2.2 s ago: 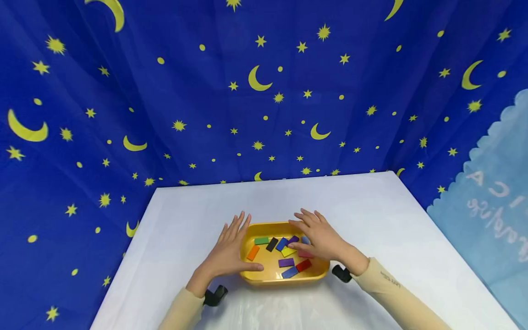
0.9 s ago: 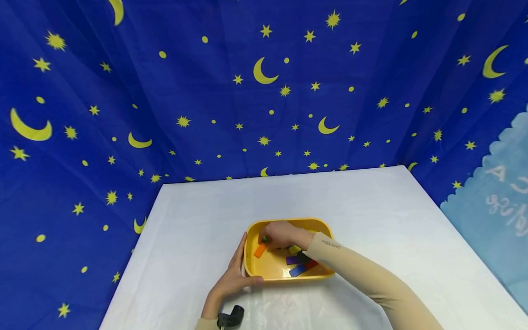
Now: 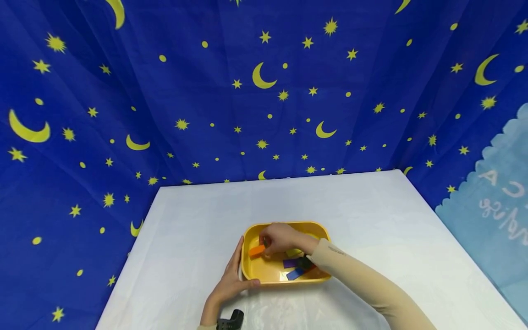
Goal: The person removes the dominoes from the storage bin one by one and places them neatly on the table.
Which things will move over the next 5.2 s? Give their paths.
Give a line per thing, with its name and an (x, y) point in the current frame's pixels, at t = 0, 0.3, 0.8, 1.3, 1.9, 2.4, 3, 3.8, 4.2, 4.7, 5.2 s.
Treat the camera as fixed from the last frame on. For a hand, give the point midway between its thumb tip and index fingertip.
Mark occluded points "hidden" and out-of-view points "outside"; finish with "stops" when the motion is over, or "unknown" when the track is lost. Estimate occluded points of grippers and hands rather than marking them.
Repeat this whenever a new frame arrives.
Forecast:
orange domino: (257, 250) (270, 237) (316, 209) (336, 226) (338, 236) stops
green domino: (266, 241) (266, 241) (266, 241) (266, 241) (266, 241) (266, 241) (266, 241) (264, 244) (263, 248) (263, 248) (283, 228)
right hand: (261, 251) (273, 240) (319, 214) (339, 228) (341, 237) (340, 236) (289, 229) (265, 247) (265, 252) (266, 248) (285, 226)

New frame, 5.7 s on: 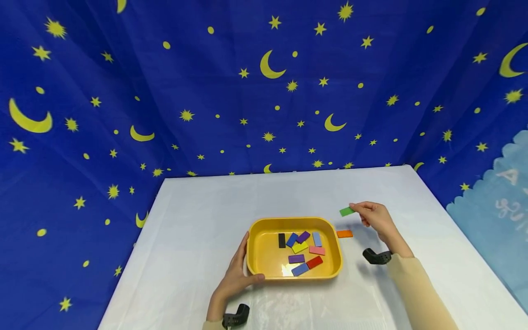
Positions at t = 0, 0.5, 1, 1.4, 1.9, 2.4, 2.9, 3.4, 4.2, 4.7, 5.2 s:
green domino: (346, 211) (362, 227) stops
black domino: (282, 240) (282, 240) (282, 240) (282, 240) (282, 240) (282, 240) (282, 242) (280, 246) (278, 247) (276, 240) (284, 225)
right hand: (349, 209) (365, 225) (366, 229) (367, 229) (340, 213) (286, 237) (280, 245) (279, 243) (282, 251) (280, 242) (288, 227)

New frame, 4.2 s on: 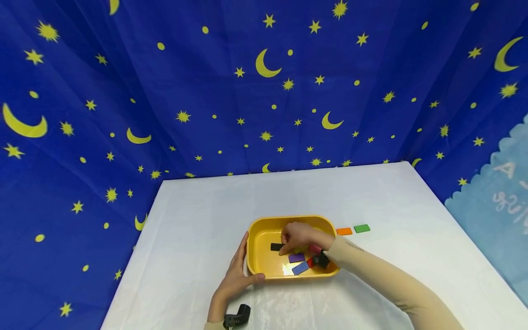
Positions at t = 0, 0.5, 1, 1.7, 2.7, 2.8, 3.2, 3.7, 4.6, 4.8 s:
black domino: (277, 247) (275, 240) (283, 224) (353, 204) (377, 223) stops
right hand: (281, 250) (279, 242) (287, 226) (356, 204) (381, 224) (382, 224) (383, 224) (377, 218) (291, 238) (291, 240)

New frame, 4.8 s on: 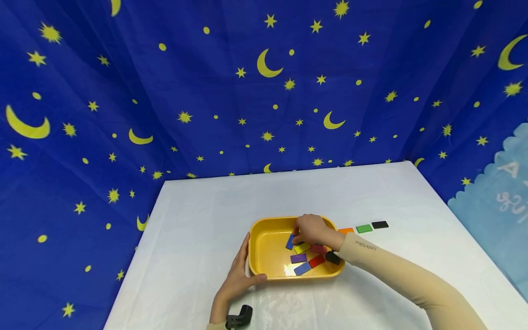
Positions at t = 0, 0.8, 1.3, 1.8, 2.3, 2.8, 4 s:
dark blue domino: (291, 241) (287, 248) (286, 249) (285, 240) (295, 221) (324, 204) (397, 217)
right hand: (293, 241) (289, 248) (290, 251) (289, 239) (299, 224) (328, 207) (402, 218)

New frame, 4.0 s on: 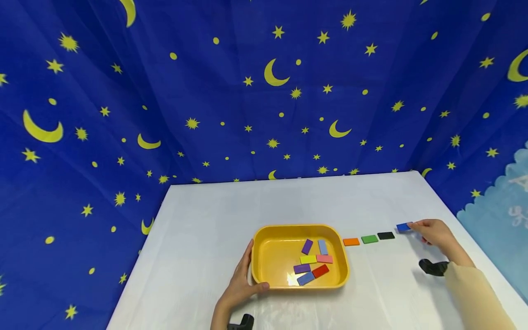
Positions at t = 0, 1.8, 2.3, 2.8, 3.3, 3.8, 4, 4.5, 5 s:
purple domino: (307, 247) (307, 247) (307, 247) (307, 247) (307, 247) (304, 248) (298, 252) (295, 252) (295, 254)
right hand: (409, 228) (405, 228) (335, 220) (305, 247) (308, 247) (308, 250) (304, 253) (300, 251) (298, 253)

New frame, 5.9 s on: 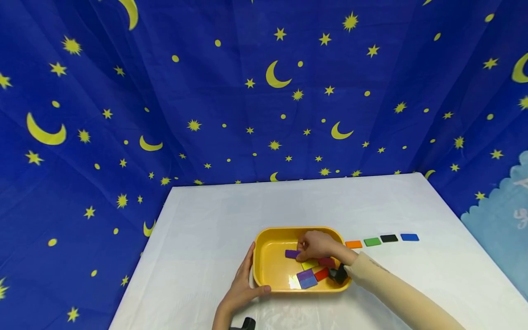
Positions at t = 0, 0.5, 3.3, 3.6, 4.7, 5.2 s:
purple domino: (293, 254) (302, 237) (432, 238) stops
right hand: (298, 256) (307, 239) (441, 240) (424, 228) (306, 253) (310, 258)

